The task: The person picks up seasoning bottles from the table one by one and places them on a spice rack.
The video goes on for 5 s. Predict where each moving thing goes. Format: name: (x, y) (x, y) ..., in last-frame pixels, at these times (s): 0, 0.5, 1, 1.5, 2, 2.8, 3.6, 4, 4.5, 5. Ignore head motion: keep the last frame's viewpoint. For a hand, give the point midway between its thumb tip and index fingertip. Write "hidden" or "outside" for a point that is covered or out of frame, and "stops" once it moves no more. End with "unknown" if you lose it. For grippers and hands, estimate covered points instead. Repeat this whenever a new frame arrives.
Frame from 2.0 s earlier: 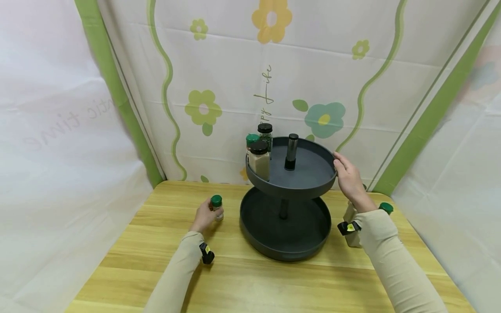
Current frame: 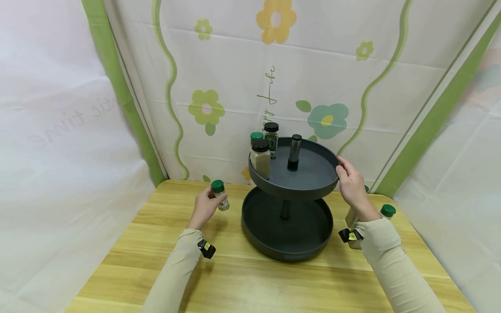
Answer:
green-capped seasoning bottle with white label: (221, 196) (223, 186) (229, 178) (234, 174) (241, 167) (259, 157) (272, 164) stops
left hand: (224, 193) (226, 184) (233, 177) (238, 172) (246, 165) (264, 154) (277, 164) (280, 166) (281, 169) (279, 170)

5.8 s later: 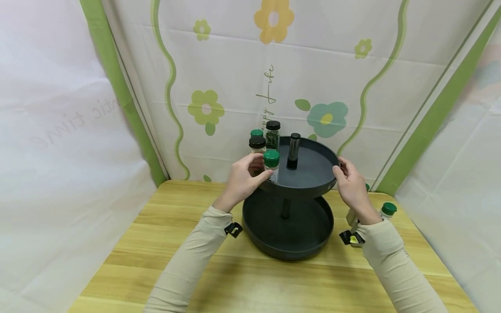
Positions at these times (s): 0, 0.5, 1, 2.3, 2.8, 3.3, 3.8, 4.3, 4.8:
black-capped square jar of brown seasoning: (356, 238) (356, 238) (356, 238) (356, 238) (355, 226) (357, 227) (357, 227) (356, 227) (351, 225)
left hand: (270, 164) (248, 169) (244, 194) (246, 205) stops
right hand: (340, 160) (349, 164) (351, 183) (364, 214) (365, 222) (363, 227) (363, 229) (364, 230) (361, 226)

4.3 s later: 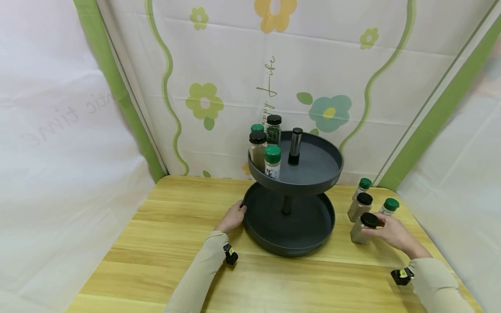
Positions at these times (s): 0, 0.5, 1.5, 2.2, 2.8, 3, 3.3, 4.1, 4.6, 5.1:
black-capped square jar of brown seasoning: (363, 229) (359, 227) (351, 218) (340, 210) (329, 210) (325, 212) (317, 217) (300, 226) (289, 228) (282, 229)
right hand: (366, 227) (363, 223) (355, 214) (344, 206) (331, 210) (327, 212) (318, 218) (298, 225) (287, 230) (279, 234)

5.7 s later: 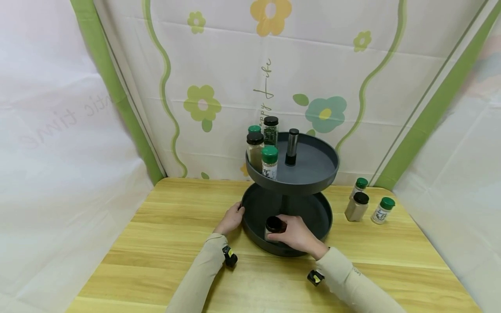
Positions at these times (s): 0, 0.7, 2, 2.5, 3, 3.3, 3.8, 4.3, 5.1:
right hand: (269, 234) (271, 231) (328, 212) (352, 206) (372, 200) (380, 199) (391, 199) (393, 202) (391, 204)

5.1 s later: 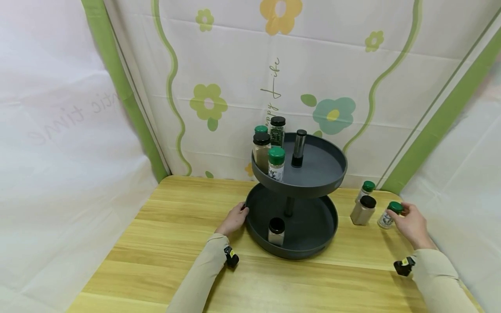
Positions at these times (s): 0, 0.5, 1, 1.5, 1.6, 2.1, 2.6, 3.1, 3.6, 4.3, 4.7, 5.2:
green-capped seasoning bottle with white label: (390, 215) (390, 215) (390, 215) (390, 215) (390, 216) (390, 217) (389, 214) (381, 213) (370, 213) (355, 212) (340, 217) (324, 222)
right hand: (400, 208) (397, 212) (396, 215) (396, 216) (395, 217) (396, 218) (393, 217) (383, 214) (373, 213) (355, 213) (341, 218) (325, 223)

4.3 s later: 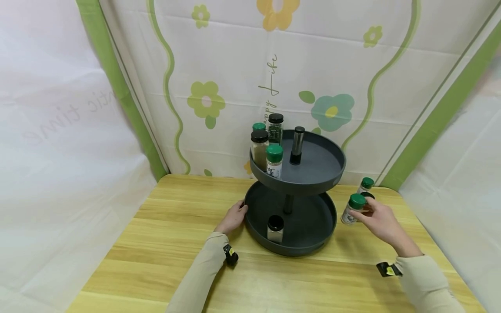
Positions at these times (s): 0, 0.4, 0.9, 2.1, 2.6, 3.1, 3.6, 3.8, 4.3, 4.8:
green-capped seasoning bottle with white label: (353, 210) (338, 214) (323, 220) (301, 235) (297, 237) stops
right hand: (354, 210) (339, 215) (324, 221) (300, 238) (296, 240) (296, 240) (310, 235) (316, 233) (327, 231) (339, 227)

